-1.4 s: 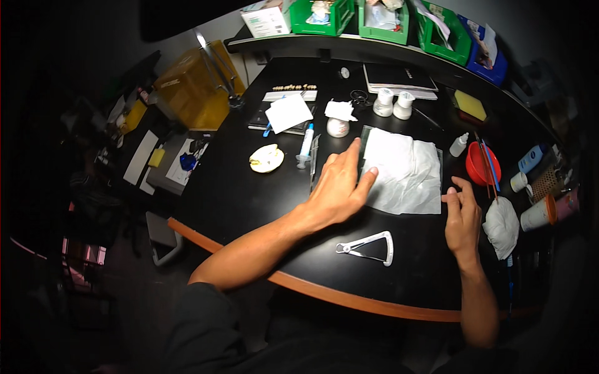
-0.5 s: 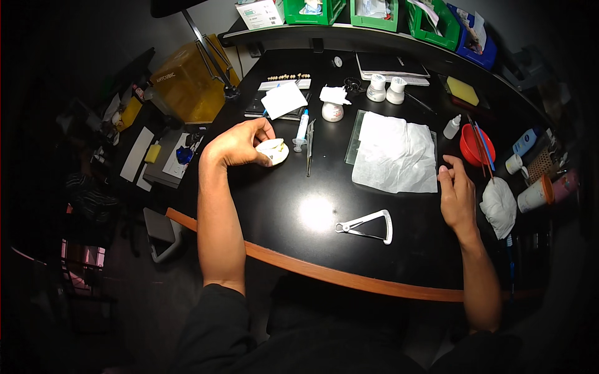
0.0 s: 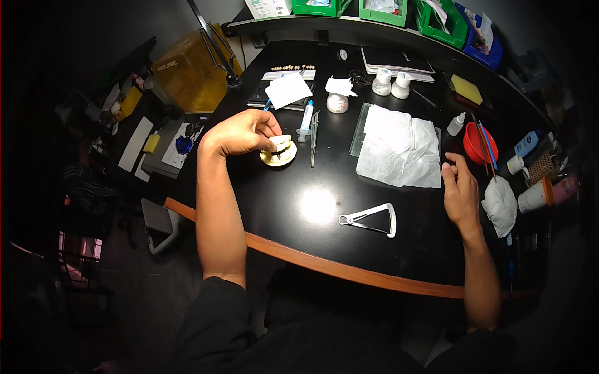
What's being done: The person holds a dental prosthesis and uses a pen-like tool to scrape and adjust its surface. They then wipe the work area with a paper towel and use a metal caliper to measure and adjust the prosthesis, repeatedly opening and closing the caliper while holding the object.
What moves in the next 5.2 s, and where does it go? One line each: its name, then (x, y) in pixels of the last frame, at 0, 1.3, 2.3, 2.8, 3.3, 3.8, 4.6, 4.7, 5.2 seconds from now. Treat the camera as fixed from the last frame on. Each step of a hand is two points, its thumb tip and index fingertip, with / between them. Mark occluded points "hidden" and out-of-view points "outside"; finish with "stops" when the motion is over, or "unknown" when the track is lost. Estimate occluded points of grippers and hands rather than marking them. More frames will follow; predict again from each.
yellow horseshoe-shaped dental model: (278, 156) (286, 156) (345, 193) (352, 196) (370, 213) (369, 209) (374, 209) (375, 209) (373, 202)
metal dental caliper: (372, 219) (372, 219) (372, 219) (372, 219) (372, 219) (372, 219) (372, 219) (372, 219) (380, 228)
tiny dark dental crown: hidden hidden hidden hidden hidden (366, 208) (373, 207) (373, 207) (374, 171)
left hand: (272, 150)/(278, 138) (273, 168)/(271, 153) (329, 197)/(331, 190) (334, 195)/(339, 189) (356, 214)/(356, 207) (359, 210)/(367, 201) (367, 208)/(365, 200) (363, 208)/(363, 201) (371, 167)/(366, 168)
right hand: (447, 164)/(448, 156) (427, 186)/(426, 172) (387, 241)/(388, 217) (386, 241)/(386, 213) (377, 225)/(378, 207) (378, 221)/(380, 206) (381, 221)/(383, 205) (380, 221)/(383, 206) (383, 243)/(393, 218)

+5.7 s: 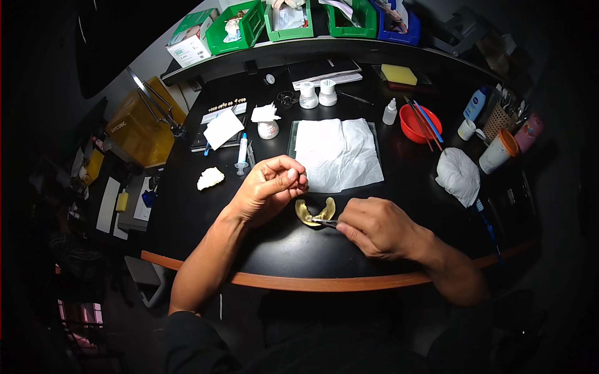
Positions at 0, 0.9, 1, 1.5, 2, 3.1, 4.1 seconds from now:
metal dental caliper: (330, 223) (349, 184) (352, 194) (354, 211) (350, 211) (348, 223) (349, 223)
tiny dark dental crown: (299, 174) (312, 188) (313, 190) (321, 193) (325, 197) stops
left hand: (292, 173)/(299, 171) (305, 191)/(305, 182) (307, 193)/(308, 184) (315, 194)/(319, 189) (319, 198)/(324, 192) (323, 205)/(331, 183) (324, 202)/(327, 186)
right hand: (341, 228)/(350, 227) (359, 199)/(341, 180) (348, 212)/(342, 188) (340, 220)/(339, 212) (337, 214)/(346, 222) (342, 205)/(335, 228) (340, 208)/(336, 223)

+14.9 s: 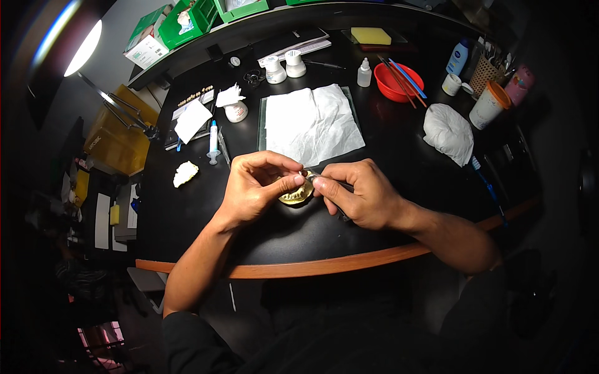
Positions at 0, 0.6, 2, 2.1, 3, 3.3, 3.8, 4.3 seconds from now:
metal dental caliper: (332, 191) (330, 198) (328, 185) (328, 184) (324, 181) (328, 197) (330, 191) (324, 182)
right hand: (316, 181)/(318, 199) (317, 180)/(318, 199) (319, 182)/(331, 193) (319, 182)/(330, 193) (318, 186)/(330, 192) (316, 180)/(321, 201) (316, 173)/(319, 196) (317, 177)/(322, 195)

